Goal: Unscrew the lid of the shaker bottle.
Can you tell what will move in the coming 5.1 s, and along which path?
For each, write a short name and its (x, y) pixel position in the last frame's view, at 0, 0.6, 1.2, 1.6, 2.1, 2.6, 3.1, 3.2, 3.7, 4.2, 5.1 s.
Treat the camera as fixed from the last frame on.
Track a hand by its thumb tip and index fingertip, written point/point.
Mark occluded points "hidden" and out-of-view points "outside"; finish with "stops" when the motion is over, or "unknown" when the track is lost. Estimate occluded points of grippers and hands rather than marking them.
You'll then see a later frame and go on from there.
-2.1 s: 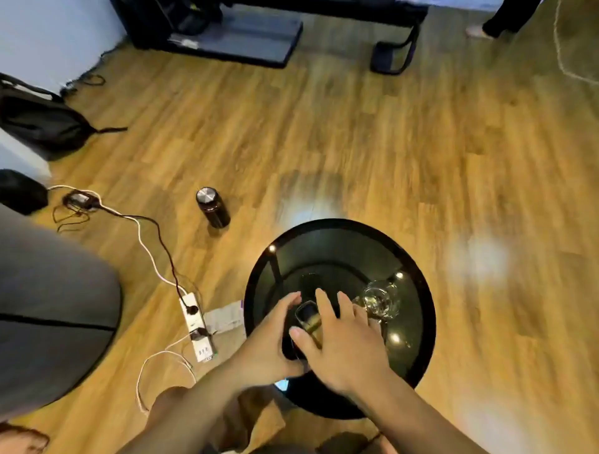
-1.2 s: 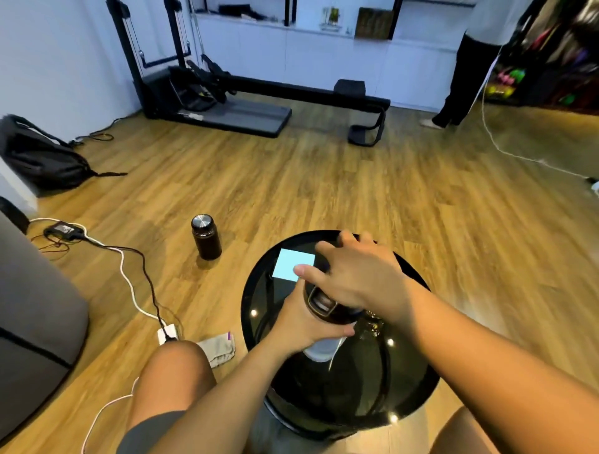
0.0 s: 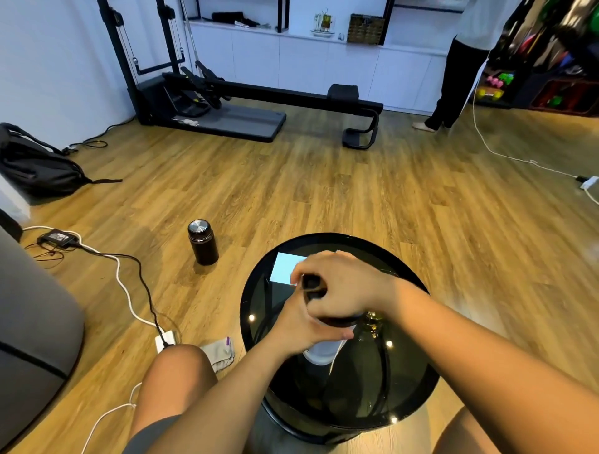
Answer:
right hand: (299, 295)/(296, 275) (315, 267)/(329, 262) (302, 292)/(304, 292) (295, 301)/(302, 292) (301, 301)/(298, 297) (282, 296)/(297, 285) (274, 287)/(288, 289) (294, 266)/(312, 264) (303, 260)/(317, 256) (312, 264)/(323, 257) (320, 261)/(344, 260)

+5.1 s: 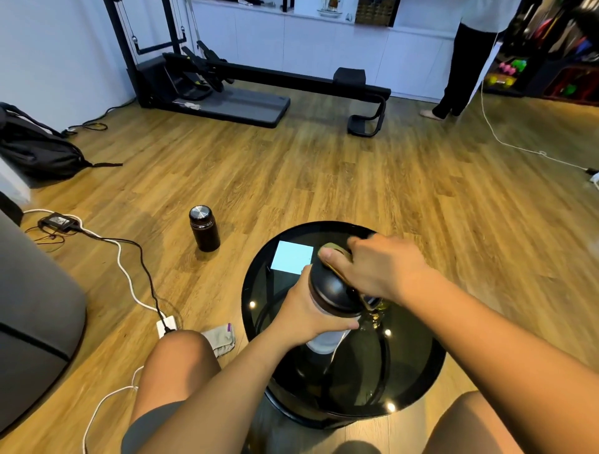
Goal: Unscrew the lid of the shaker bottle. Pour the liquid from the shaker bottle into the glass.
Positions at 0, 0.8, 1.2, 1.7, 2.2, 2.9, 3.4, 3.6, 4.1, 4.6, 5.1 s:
translucent shaker bottle: (328, 326) (328, 328) (327, 329) (328, 328) (328, 327) (328, 327) (328, 328) (329, 328) (337, 307) (336, 304) (345, 302)
black shaker lid with gold cap: (340, 286) (338, 288) (338, 288) (341, 287) (339, 286) (339, 287) (339, 288) (339, 287) (386, 247) (432, 341) (423, 341)
left hand: (355, 326)/(331, 268) (355, 325)/(337, 278) (355, 326)/(333, 275) (354, 326)/(331, 274) (354, 327)/(330, 273) (353, 325)/(334, 279) (352, 325)/(337, 277) (353, 328)/(331, 276) (356, 330)/(333, 277) (354, 327)/(324, 274) (369, 313)/(333, 263)
right hand: (325, 249)/(349, 249) (306, 266)/(310, 252) (306, 277)/(306, 261) (312, 262)/(319, 246) (318, 262)/(329, 249) (299, 280)/(295, 269) (292, 276)/(299, 273) (304, 273)/(330, 253) (363, 277)/(367, 213) (460, 320)/(422, 315) (452, 320)/(417, 317)

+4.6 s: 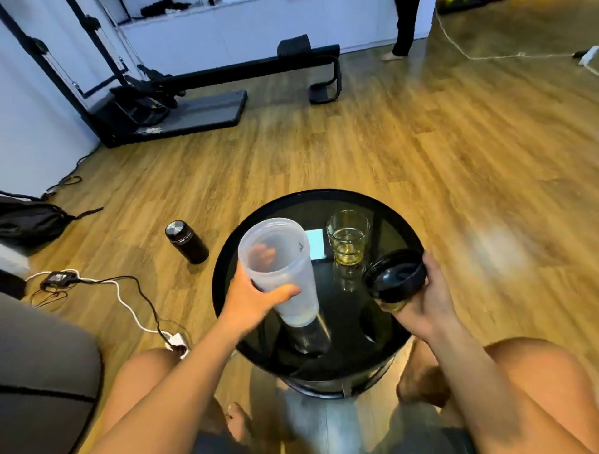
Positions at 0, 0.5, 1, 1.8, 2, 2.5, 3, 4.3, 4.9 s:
translucent shaker bottle: (283, 271) (290, 267) (294, 242) (287, 233) (286, 232) (285, 228) (282, 225) (281, 221) (281, 218)
black shaker lid with gold cap: (395, 278) (395, 282) (384, 277) (378, 281) stops
left hand: (299, 288)/(269, 246) (314, 270)/(271, 231) (319, 255)/(304, 199) (311, 257)/(306, 202) (311, 256)/(307, 201) (309, 254)/(311, 198) (308, 252)/(308, 194) (308, 248)/(309, 188) (308, 245)/(310, 186)
right hand: (415, 247)/(380, 255) (416, 250)/(386, 259) (403, 248)/(374, 258) (395, 252)/(367, 262) stops

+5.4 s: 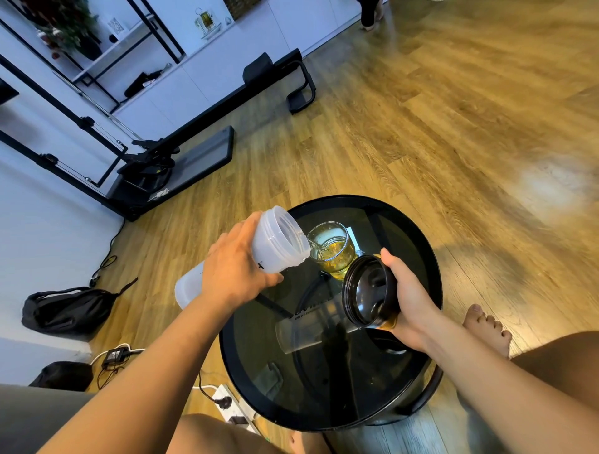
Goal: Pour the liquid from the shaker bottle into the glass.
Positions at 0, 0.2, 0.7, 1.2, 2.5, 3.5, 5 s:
translucent shaker bottle: (244, 258) (244, 258) (245, 256) (242, 253) (241, 250) (239, 247) (236, 239)
left hand: (283, 278)/(267, 215) (282, 277)/(267, 215) (284, 275)/(267, 213) (282, 271)/(266, 212) (282, 269)/(267, 208) (279, 266)/(263, 203) (278, 259)/(262, 195)

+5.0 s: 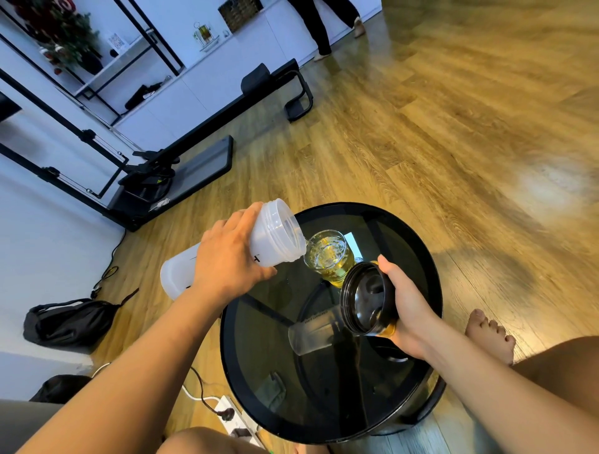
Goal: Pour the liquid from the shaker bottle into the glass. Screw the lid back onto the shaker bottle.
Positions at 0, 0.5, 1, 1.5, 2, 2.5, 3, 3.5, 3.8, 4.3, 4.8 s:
translucent shaker bottle: (235, 250) (236, 250) (233, 245) (239, 211) (246, 193) (239, 212) (241, 210) (258, 240) (239, 326) (232, 346) (223, 351)
black shaker lid with gold cap: (368, 300) (368, 299) (368, 300) (368, 299) (367, 298) (366, 299) (367, 298) (370, 296) (376, 304) (356, 330) (342, 340)
left hand: (276, 268)/(260, 205) (277, 268)/(262, 204) (275, 267)/(265, 200) (280, 240)/(292, 181) (276, 230)/(307, 175) (275, 241)/(290, 186) (283, 236)/(294, 181) (287, 254)/(249, 205) (265, 309)/(201, 300) (265, 351)/(208, 326) (253, 357)/(194, 331)
right hand: (375, 261)/(356, 279) (376, 262)/(357, 278) (375, 262)/(356, 279) (374, 261)/(357, 277) (374, 261)/(358, 276) (374, 261)/(357, 276) (373, 260)/(356, 274) (375, 259)/(356, 278) (388, 265)/(354, 286) (356, 302)/(343, 312) (326, 312)/(334, 316)

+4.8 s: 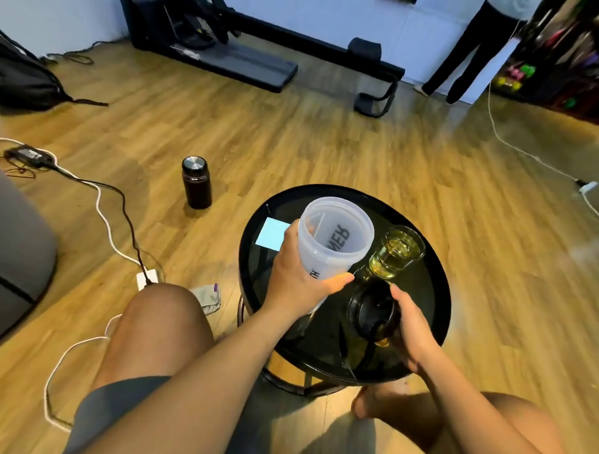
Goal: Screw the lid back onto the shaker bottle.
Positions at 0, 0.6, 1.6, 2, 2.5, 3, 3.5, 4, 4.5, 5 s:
translucent shaker bottle: (326, 253) (330, 251) (315, 265) (319, 271) (326, 253) (316, 266) (316, 263) (322, 249) (331, 245) (331, 245)
black shaker lid with gold cap: (375, 312) (394, 288) (329, 226) (329, 228) (346, 190) (337, 224) (332, 231) (360, 195) (368, 188) (371, 194)
left hand: (353, 277)/(308, 218) (353, 280)/(308, 220) (351, 281)/(316, 223) (352, 280)/(314, 225) (350, 280)/(312, 217) (349, 282)/(318, 223) (349, 281)/(308, 225) (341, 283)/(318, 217) (346, 269)/(300, 182) (346, 265)/(316, 191)
right hand: (387, 285)/(374, 290) (417, 259)/(390, 263) (312, 263)/(323, 219) (298, 231)/(301, 175) (316, 167)/(318, 153) (312, 222)/(303, 195) (303, 230)/(296, 201) (334, 186)/(325, 164) (340, 169)/(332, 153) (341, 173)/(332, 160)

